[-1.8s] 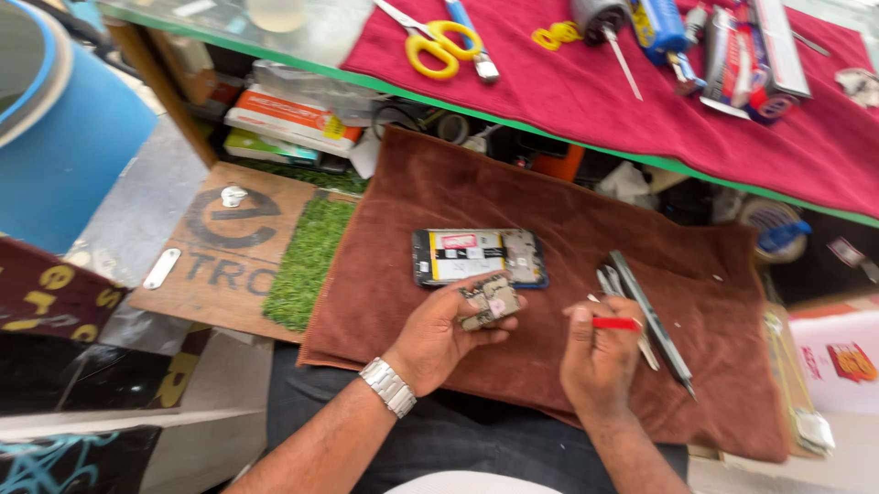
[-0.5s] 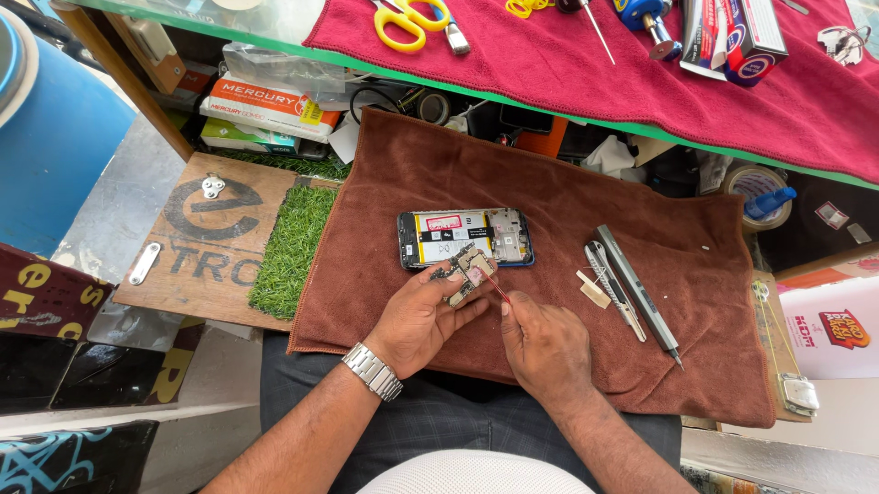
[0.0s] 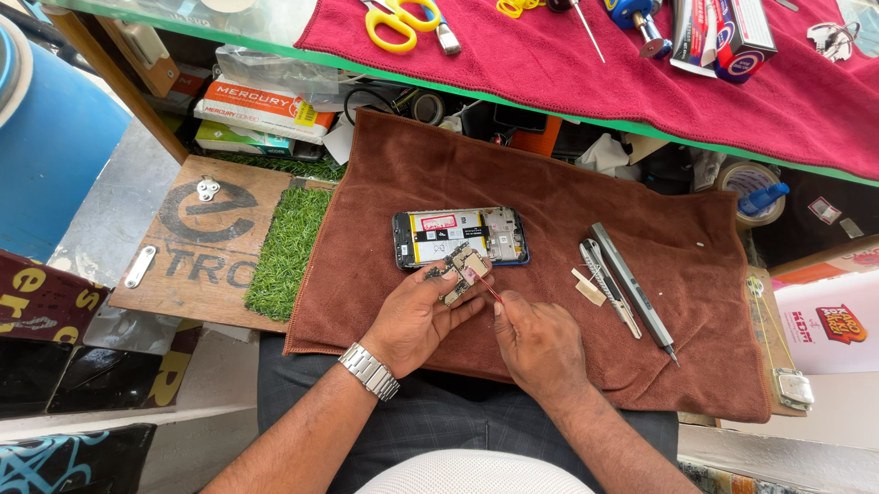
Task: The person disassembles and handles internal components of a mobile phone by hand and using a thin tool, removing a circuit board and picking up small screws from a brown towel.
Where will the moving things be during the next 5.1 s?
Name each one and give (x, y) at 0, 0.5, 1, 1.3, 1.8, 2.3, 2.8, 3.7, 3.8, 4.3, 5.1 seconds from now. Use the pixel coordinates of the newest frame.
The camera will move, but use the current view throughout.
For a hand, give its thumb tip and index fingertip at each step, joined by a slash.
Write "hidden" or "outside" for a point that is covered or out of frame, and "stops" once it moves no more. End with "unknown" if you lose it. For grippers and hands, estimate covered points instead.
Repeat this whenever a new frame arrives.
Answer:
phone circuit board: (461, 272) (461, 272) (464, 271) (462, 270) (461, 270) (462, 271) (493, 293) (478, 274) stops
red tweezers: (494, 294) (492, 297) (498, 293) (497, 294) (496, 293) (547, 272) (623, 339) stops
small flat metal blade: (588, 287) (588, 287) (588, 287) (588, 287) (588, 287) (588, 287) (588, 287) (531, 272) (514, 276) (499, 273) (499, 274)
left hand: (449, 269)/(474, 259) (448, 268)/(473, 257) (452, 269)/(477, 259) (450, 268)/(477, 258) (449, 268)/(474, 259) (451, 272)/(473, 257) (487, 311)/(500, 273) (462, 267)/(485, 255) (464, 267)/(484, 258) (475, 272)/(484, 257) (478, 271)/(485, 248)
right hand: (497, 308)/(501, 302) (495, 312)/(500, 305) (499, 307)/(503, 298) (498, 309)/(502, 301) (497, 308)/(502, 300) (545, 291)/(543, 281) (608, 303)/(604, 292) (529, 281)/(522, 275) (510, 294)/(505, 277) (505, 284)/(504, 277) (505, 283)/(505, 280)

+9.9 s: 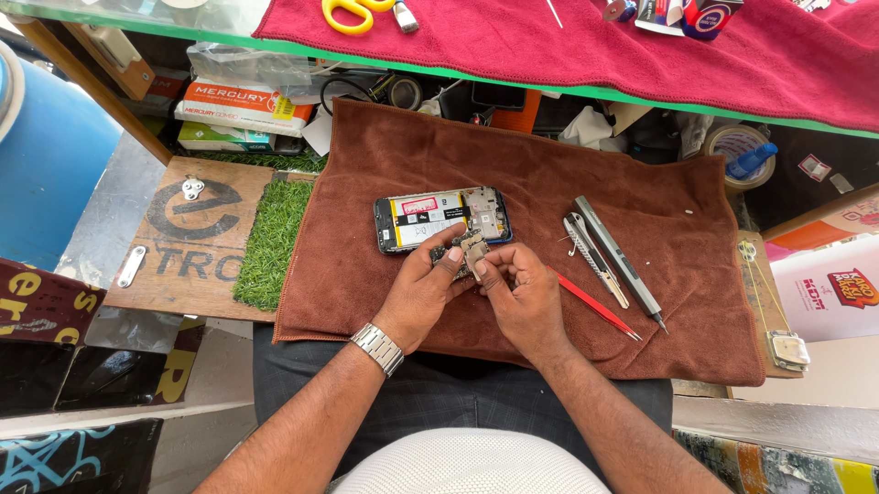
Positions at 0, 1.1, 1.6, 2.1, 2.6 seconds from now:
phone circuit board: (464, 252) (451, 237) (453, 253) (452, 253) (450, 265)
small flat metal blade: (475, 257) hidden (528, 287) stops
left hand: (457, 249)/(467, 228) (437, 236)/(450, 210) (433, 253)/(438, 239) (435, 251)/(440, 238) (438, 264)/(439, 245)
right hand: (479, 265)/(483, 264) (503, 289)/(503, 281) (577, 239)/(585, 232) (583, 215)/(590, 214) outside

